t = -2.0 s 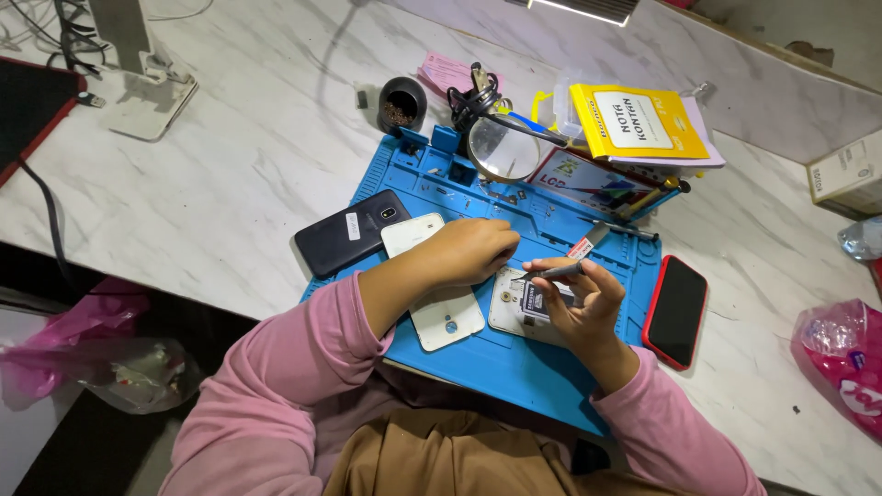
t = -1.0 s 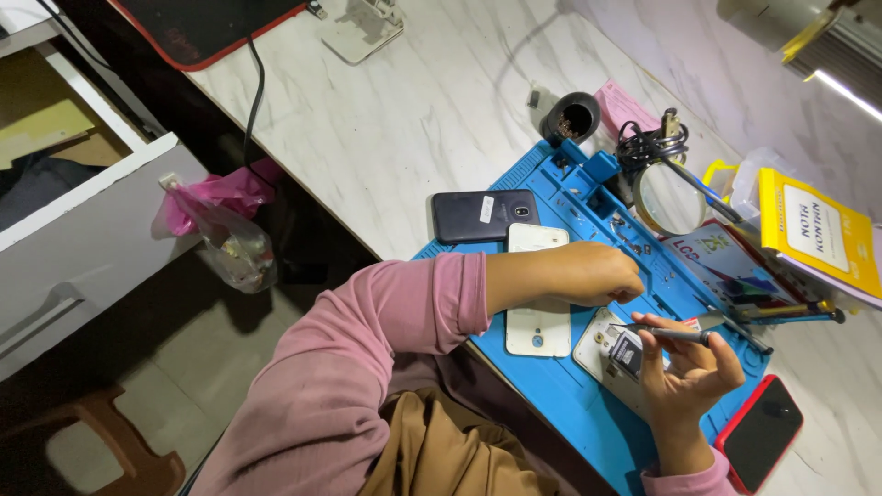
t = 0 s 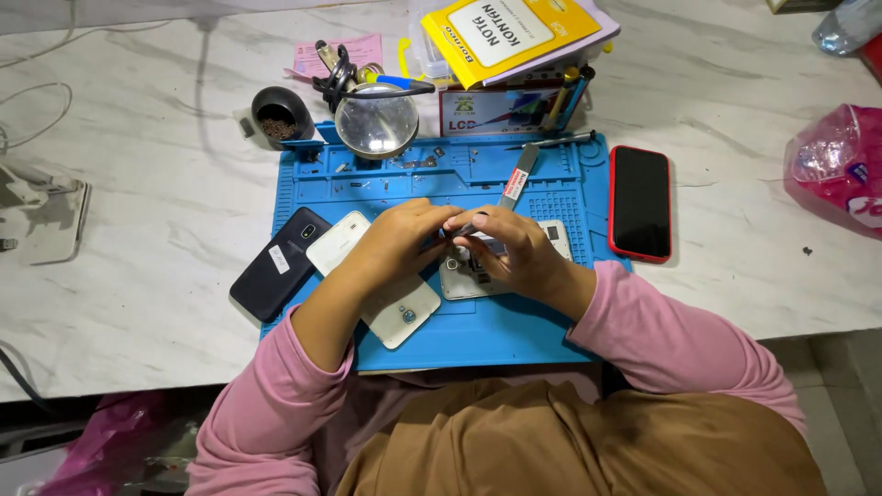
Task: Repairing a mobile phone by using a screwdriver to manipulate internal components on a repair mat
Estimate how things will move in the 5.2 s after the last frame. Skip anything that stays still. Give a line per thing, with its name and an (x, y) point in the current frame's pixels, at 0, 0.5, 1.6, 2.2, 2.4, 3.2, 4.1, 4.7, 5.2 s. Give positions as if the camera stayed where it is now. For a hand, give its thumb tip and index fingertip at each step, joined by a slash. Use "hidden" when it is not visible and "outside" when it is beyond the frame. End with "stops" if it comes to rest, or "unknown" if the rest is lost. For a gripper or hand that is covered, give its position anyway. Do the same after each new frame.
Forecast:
gray precision screwdriver: (467, 229) (474, 231) (499, 212) (512, 220) (515, 223) (511, 231) (486, 215) (503, 212) (499, 214)
left hand: (444, 247)/(461, 219) (446, 243)/(468, 216) (462, 244)/(468, 220) (463, 240)/(473, 215) (463, 239)/(475, 216) (464, 243)/(475, 218) (460, 254)/(458, 249) (459, 243)/(453, 245) (451, 239)/(447, 225)
right hand: (450, 240)/(468, 215) (462, 242)/(478, 224) (484, 232)/(529, 184) (493, 239)/(550, 202) (492, 244)/(547, 207) (489, 248)/(536, 220) (471, 230)/(485, 204) (485, 225)/(513, 197) (483, 228)/(512, 201)

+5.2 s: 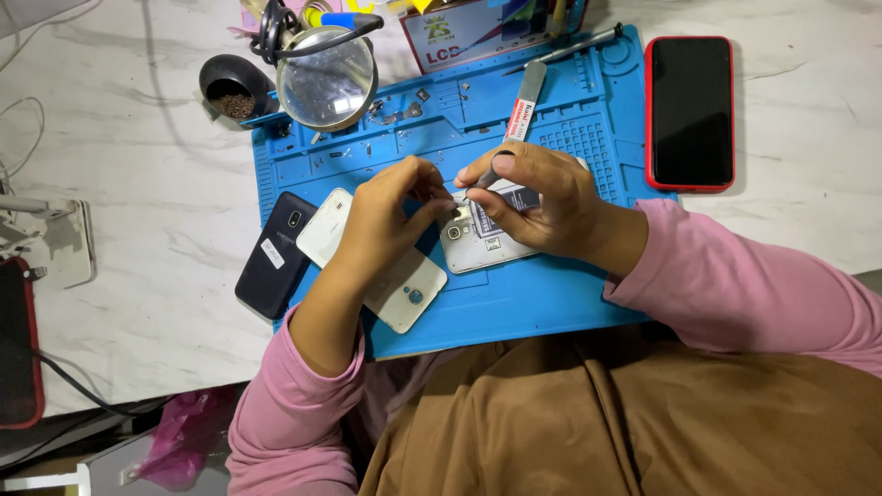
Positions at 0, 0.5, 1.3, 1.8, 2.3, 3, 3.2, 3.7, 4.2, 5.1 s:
gray precision screwdriver: (487, 178) (494, 186) (510, 205) (503, 199) (484, 196) (472, 184) (447, 197) (443, 195) (421, 209) (409, 230)
left hand: (447, 202)/(439, 188) (457, 213)/(441, 190) (459, 225)/(439, 198) (460, 224)/(442, 202) (456, 231)/(446, 214) (437, 211)/(425, 200) (406, 177)/(401, 185) (402, 185)/(408, 179) (399, 174)/(398, 157) (398, 179)/(397, 163)
right hand: (472, 195)/(496, 161) (474, 203)/(507, 168) (491, 227)/(529, 196) (488, 224)/(526, 177) (491, 214)/(523, 155) (467, 208)/(493, 149) (450, 212)/(467, 159) (443, 215)/(453, 169) (434, 221)/(417, 194) (409, 237)/(400, 219)

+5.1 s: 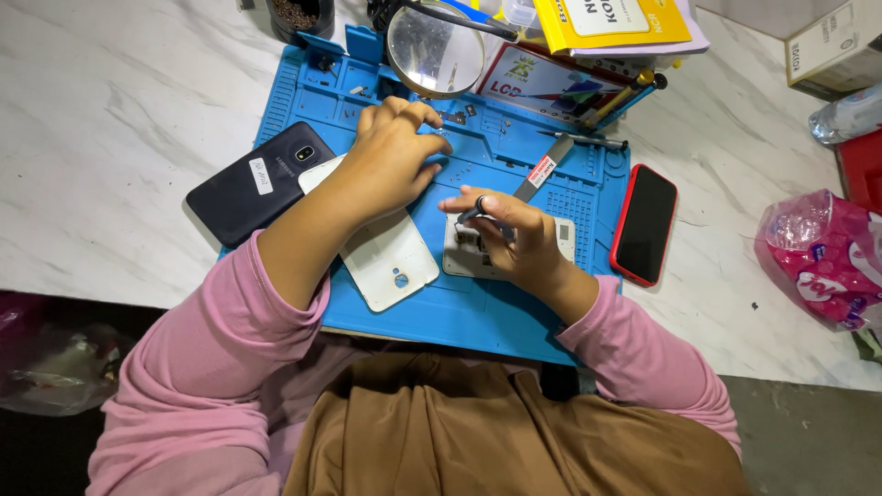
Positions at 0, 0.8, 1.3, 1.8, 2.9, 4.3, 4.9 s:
gray precision screwdriver: (471, 214) (462, 218) (473, 218) (479, 210) (525, 183) (528, 193) (530, 192)
left hand: (432, 168)/(437, 154) (455, 180)/(451, 172) (463, 172)/(449, 175) (451, 165)/(443, 164) (442, 162)/(449, 162) (465, 185)/(450, 192) (468, 184)/(453, 188)
right hand: (458, 221)/(480, 200) (457, 223)/(470, 208) (456, 224)/(479, 207) (465, 219)/(499, 198) (504, 194)/(553, 174) (513, 197)/(562, 177) (512, 198)/(561, 179)

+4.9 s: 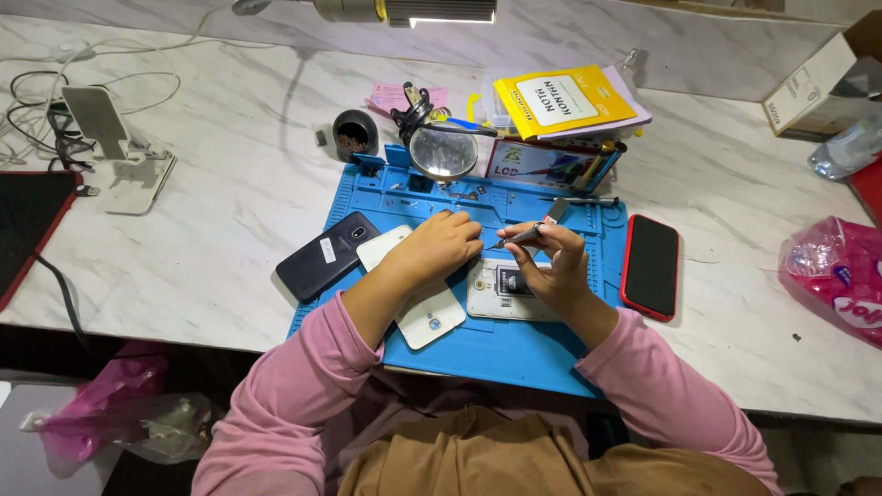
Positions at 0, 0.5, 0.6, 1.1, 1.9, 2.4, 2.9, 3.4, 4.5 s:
gray precision screwdriver: (518, 237) (518, 237) (521, 236) (535, 236) (538, 239) (533, 251) (542, 237) (529, 244) (537, 241)
left hand: (480, 244)/(469, 249) (484, 247)/(471, 252) (483, 247)/(471, 252) (473, 238)/(470, 234) (488, 244)/(490, 232) (489, 256)/(488, 245) (481, 255)/(484, 245) (485, 255)/(490, 240) (493, 252)/(494, 239)
right hand: (507, 244)/(538, 223) (505, 245)/(537, 225) (507, 245)/(539, 225) (520, 247)/(562, 232) (521, 249)/(570, 240) (519, 259)/(560, 254) (518, 237)/(525, 229) (521, 246)/(556, 243) (524, 248)/(567, 241)

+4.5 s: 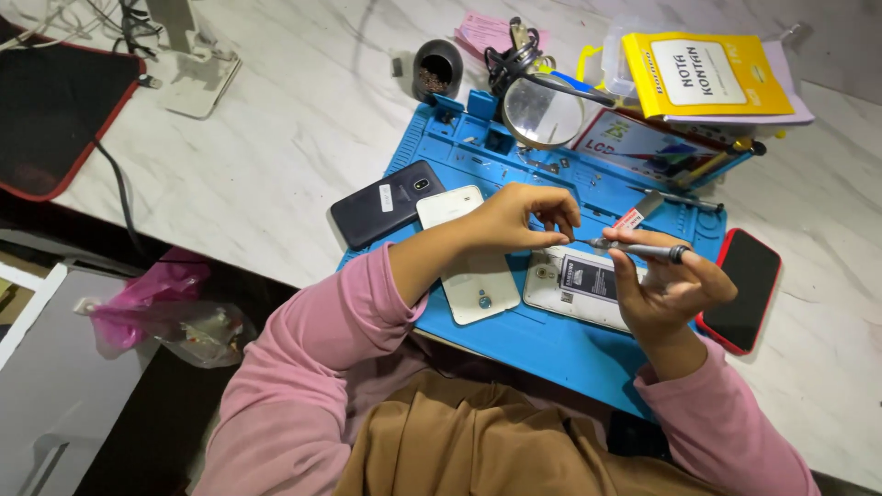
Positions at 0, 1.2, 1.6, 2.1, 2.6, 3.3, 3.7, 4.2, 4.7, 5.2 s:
gray precision screwdriver: (637, 249) (636, 252) (631, 251) (632, 251) (618, 247) (610, 244) (606, 242) (598, 236) (576, 234) (574, 230)
left hand: (568, 242)/(575, 229) (573, 247)/(579, 237) (572, 249)/(580, 238) (571, 247)/(578, 237) (568, 250)/(573, 242) (563, 254)/(572, 246) (566, 254)/(577, 244) (535, 235)/(536, 231) (530, 244)/(532, 241) (539, 244)/(538, 239)
right hand: (615, 252)/(680, 261) (609, 259)/(683, 263) (607, 258)/(680, 261) (609, 256)/(682, 257) (601, 257)/(663, 248) (590, 255)/(650, 236) (585, 252)/(644, 231) (581, 246)/(629, 220) (566, 242)/(603, 218) (564, 240)/(597, 212)

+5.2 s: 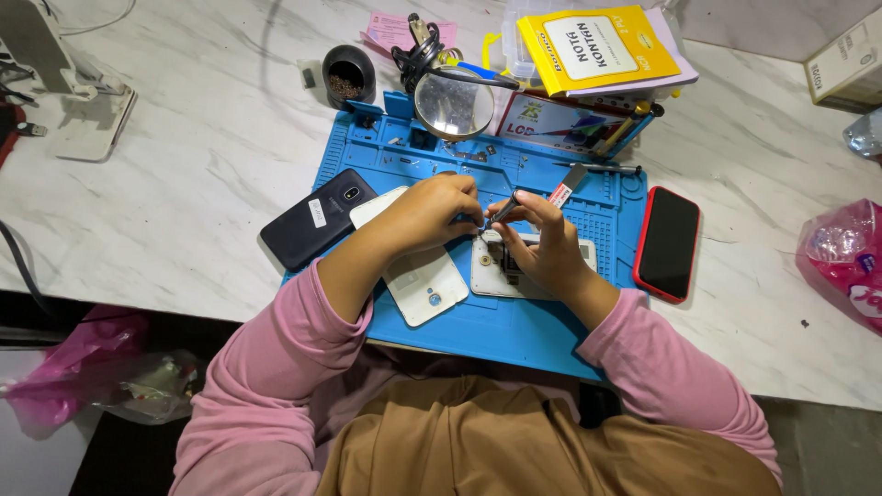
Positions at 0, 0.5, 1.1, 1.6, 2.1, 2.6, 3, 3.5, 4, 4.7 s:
left hand: (475, 231)/(473, 226) (481, 239)/(475, 231) (481, 239)/(470, 221) (480, 236)/(477, 229) (480, 237)/(475, 230) (466, 201)/(463, 197) (459, 202)/(464, 200) (464, 211)/(464, 207) (466, 198)/(463, 197) (470, 188)/(483, 183)
right hand: (496, 223)/(517, 191) (493, 211)/(518, 183) (490, 218)/(498, 194) (491, 220)/(507, 199) (484, 224)/(496, 201) (491, 223)/(508, 199) (489, 222)/(507, 201) (480, 231)/(495, 205) (485, 230)/(500, 201) (503, 221)/(537, 195)

